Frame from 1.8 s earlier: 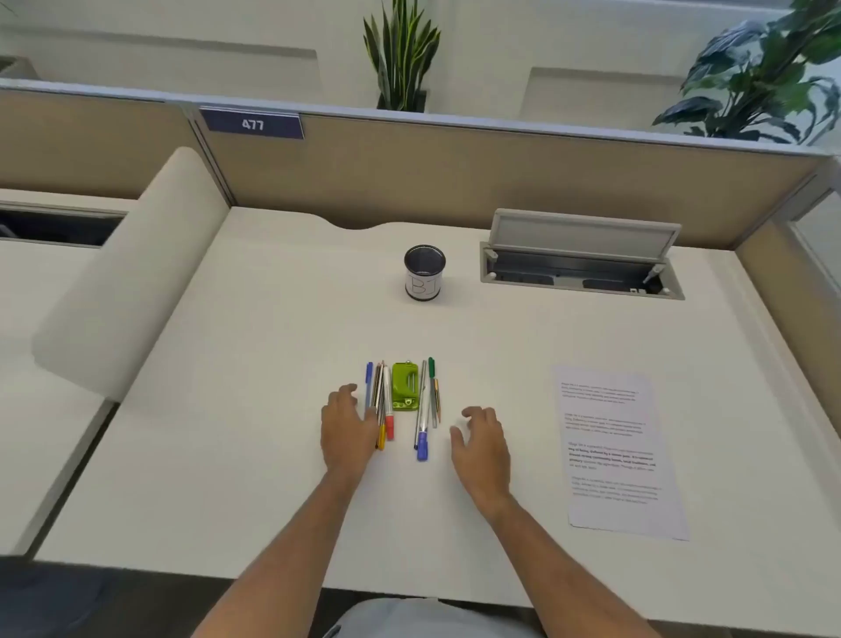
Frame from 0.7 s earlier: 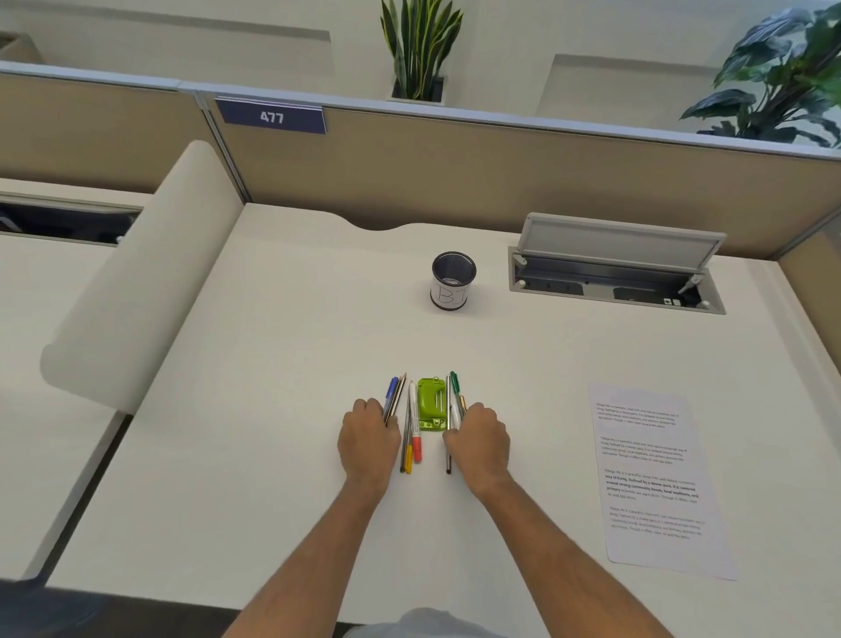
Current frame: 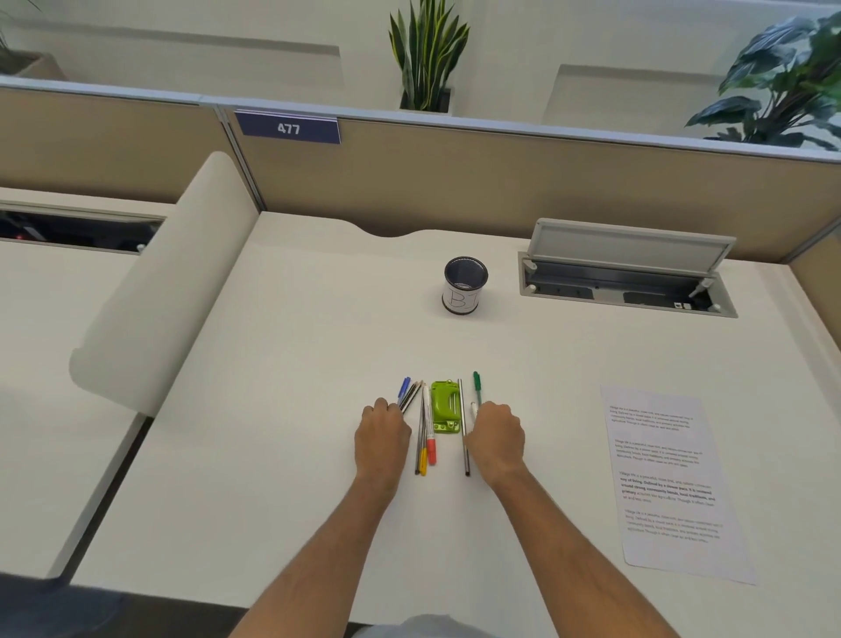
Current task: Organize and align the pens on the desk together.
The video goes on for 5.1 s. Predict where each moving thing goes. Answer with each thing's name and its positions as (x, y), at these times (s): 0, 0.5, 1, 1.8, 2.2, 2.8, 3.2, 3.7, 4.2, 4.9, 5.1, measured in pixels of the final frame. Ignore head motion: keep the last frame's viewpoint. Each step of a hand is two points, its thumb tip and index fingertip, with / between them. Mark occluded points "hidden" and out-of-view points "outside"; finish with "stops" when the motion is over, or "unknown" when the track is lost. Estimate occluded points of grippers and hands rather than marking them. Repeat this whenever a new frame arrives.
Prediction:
blue pen and pencils bunch: (406, 396) (405, 395) (406, 398) (384, 420) (309, 426) (251, 416) (259, 412) stops
green pen and blue marker bunch: (477, 395) (480, 389) (479, 392) (491, 423) (366, 439) (280, 429) (284, 427) stops
left hand: (390, 418)/(393, 418) (386, 414)/(390, 422) (389, 422)/(392, 434) (379, 429)/(389, 437) (309, 428)/(314, 431) (250, 419)/(251, 420) (262, 414)/(253, 413) (250, 412)/(250, 417) (264, 412)/(262, 416) (410, 426)/(405, 418) (411, 427)/(409, 418)
right hand: (481, 430)/(482, 424) (497, 421)/(489, 418) (496, 423)/(485, 420) (486, 418)/(498, 427) (363, 428)/(369, 440) (276, 422)/(282, 424) (275, 413)/(287, 415) (289, 408)/(304, 406) (359, 423)/(351, 421) (474, 448)/(473, 442) (468, 439)/(475, 439)

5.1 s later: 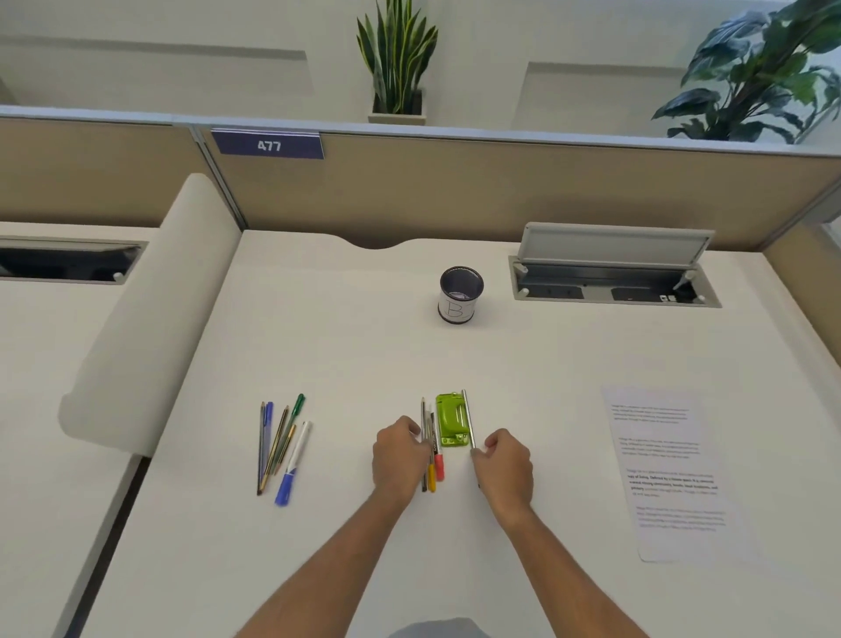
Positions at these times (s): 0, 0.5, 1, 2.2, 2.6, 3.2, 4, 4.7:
yellow-capped pen and pencil: (427, 450) (419, 416) (419, 417) (240, 455) (251, 450) stops
thin silver pen: (470, 430) (481, 439) (488, 453) (313, 454) (300, 452) (305, 446) stops
red-capped marker: (436, 446) (436, 446) (436, 446) (436, 446) (436, 446) (434, 435) (320, 447) (275, 456)
left hand: (421, 444)/(418, 435) (408, 435)/(407, 432) (396, 438)/(401, 437) (240, 447)/(240, 448) (256, 438)/(250, 440) (248, 444)/(248, 443) (245, 449)/(239, 439) (249, 454)/(245, 445)
right hand: (478, 451)/(486, 450) (488, 462)/(494, 471) (493, 474)/(504, 483) (317, 470)/(315, 478) (296, 465)/(303, 471) (423, 461)/(428, 455) (310, 458)/(316, 468) (264, 468)/(291, 478)

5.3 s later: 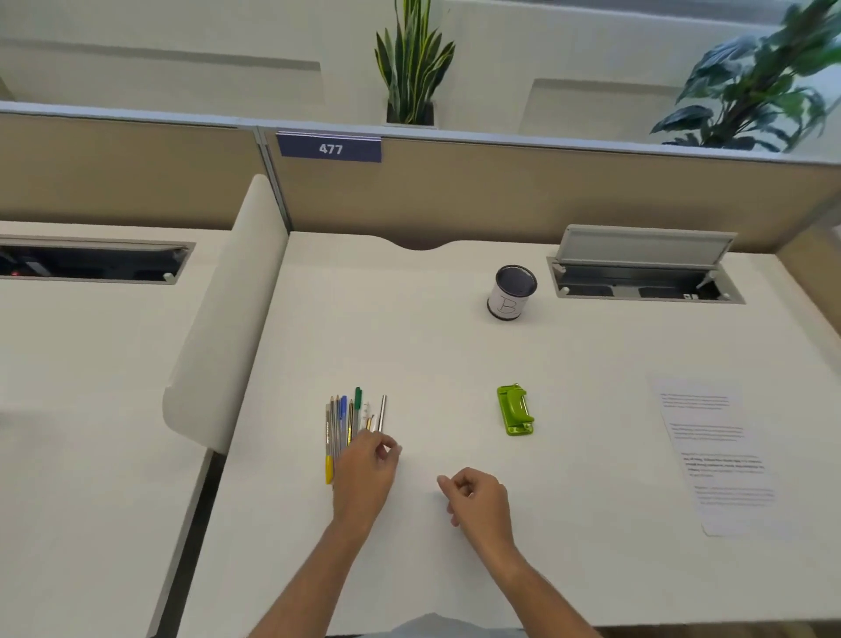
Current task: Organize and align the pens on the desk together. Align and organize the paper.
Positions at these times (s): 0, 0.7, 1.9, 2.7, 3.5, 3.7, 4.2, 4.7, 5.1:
printed paper sheets: (719, 454) (719, 454) (704, 458) (717, 456) (783, 384) (781, 415) (776, 432) (792, 436) (798, 445)
green hole puncher: (515, 409) (530, 411) (564, 411) stops
left hand: (393, 449)/(393, 450) (538, 427)/(528, 393) (708, 481)/(664, 416) (705, 479)/(662, 418) (808, 394)/(800, 380) (778, 421)/(789, 420) (772, 441)/(769, 434) (782, 445)/(746, 459) (765, 428)/(771, 428)
right hand: (441, 478)/(448, 500) (551, 506)/(567, 523) (750, 457)/(779, 460) (772, 460)/(766, 440) outside (822, 432)/(840, 418) (817, 449)/(830, 440) outside outside

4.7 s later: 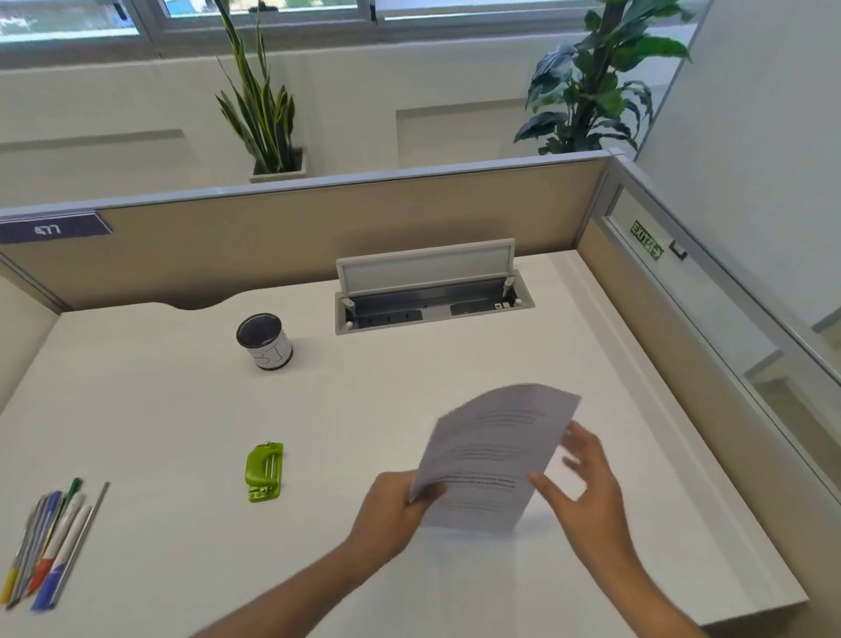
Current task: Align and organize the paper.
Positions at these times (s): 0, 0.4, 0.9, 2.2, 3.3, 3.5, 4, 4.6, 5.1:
printed paper sheets: (491, 456) (484, 473) (478, 466) (450, 484) (520, 428) (487, 456) (506, 429) (511, 470) (492, 445)
left hand: (443, 477)/(429, 495) (416, 463)/(435, 458) (397, 448)/(387, 422) (381, 474)/(399, 457) (449, 438)/(448, 436) (444, 462)/(430, 487) (433, 444)/(448, 437) (412, 442)/(416, 431) (442, 468)/(434, 473)
right hand: (525, 472)/(552, 423) (548, 458)/(531, 435) (549, 478)/(544, 468) (559, 490)/(577, 465) (530, 453)/(528, 452) (513, 475)/(509, 484) (554, 469)/(558, 459) (569, 479)/(561, 470) (525, 488)/(534, 477)

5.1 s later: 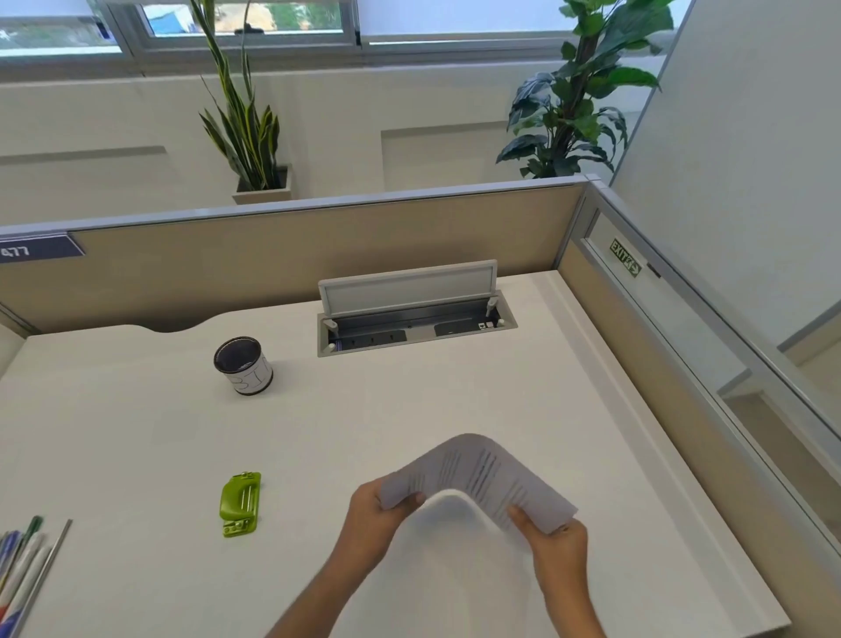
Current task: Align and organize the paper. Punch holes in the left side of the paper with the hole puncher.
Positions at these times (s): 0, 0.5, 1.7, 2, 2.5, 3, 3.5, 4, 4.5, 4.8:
printed paper sheets: (473, 476) (471, 485) (351, 551) (325, 530) (310, 526) (297, 507) stops
left hand: (423, 499)/(416, 505) (412, 502)/(408, 516) (291, 492)/(303, 473) (209, 481)/(204, 462) (211, 519)/(210, 482) (227, 517)/(228, 475) (228, 513)/(231, 474) (227, 507)/(230, 481) (227, 505)/(228, 484) (226, 508)/(227, 490)
right hand: (509, 516)/(518, 504) (504, 524)/(513, 517) (404, 526)/(372, 526) (377, 524)/(370, 510) (348, 531)/(348, 509) (331, 510)/(329, 492) (320, 499)/(320, 481) (330, 491)/(322, 481) stops

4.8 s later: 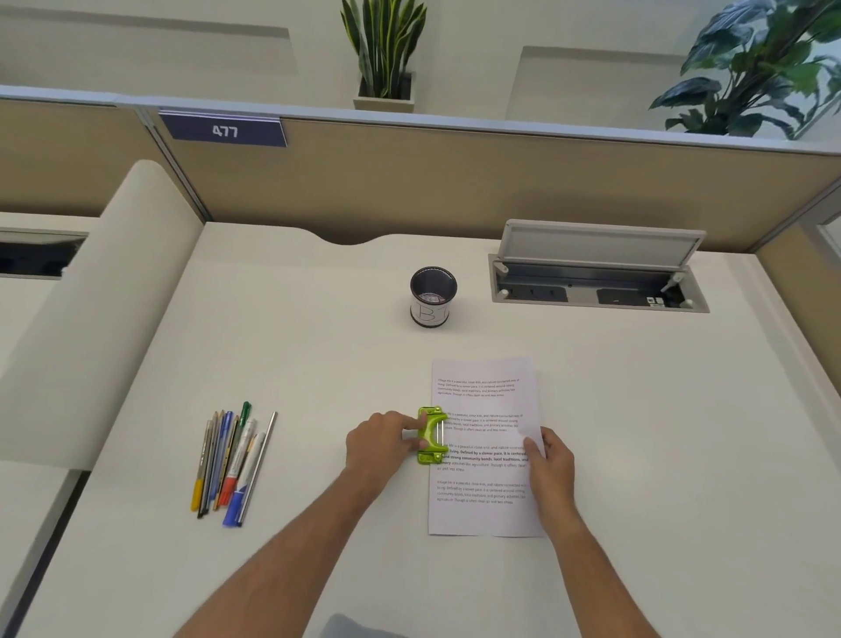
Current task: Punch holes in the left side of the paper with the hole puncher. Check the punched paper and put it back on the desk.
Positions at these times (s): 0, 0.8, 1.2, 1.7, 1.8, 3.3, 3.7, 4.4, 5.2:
printed paper sheets: (485, 446) (488, 445) (532, 442) (596, 423) (603, 427) (618, 540) (605, 500) (641, 552) (599, 510)
green hole puncher: (431, 434) (432, 437) (443, 443) hidden hidden (548, 528) stops
left hand: (427, 437)/(419, 419) (429, 433)/(431, 409) (456, 427)/(445, 400) (538, 417)/(529, 402) (538, 425)/(528, 411) (543, 501)/(541, 497) (537, 502)/(526, 487) (609, 507)/(619, 512) (553, 517)/(557, 495)
right hand: (527, 445)/(519, 434) (531, 445)/(523, 430) (581, 448)/(576, 436) (629, 456)/(644, 430) (627, 460)/(644, 441) (697, 533)/(712, 557) (662, 534)/(685, 544) (688, 547)/(688, 527) (620, 532)/(629, 534)

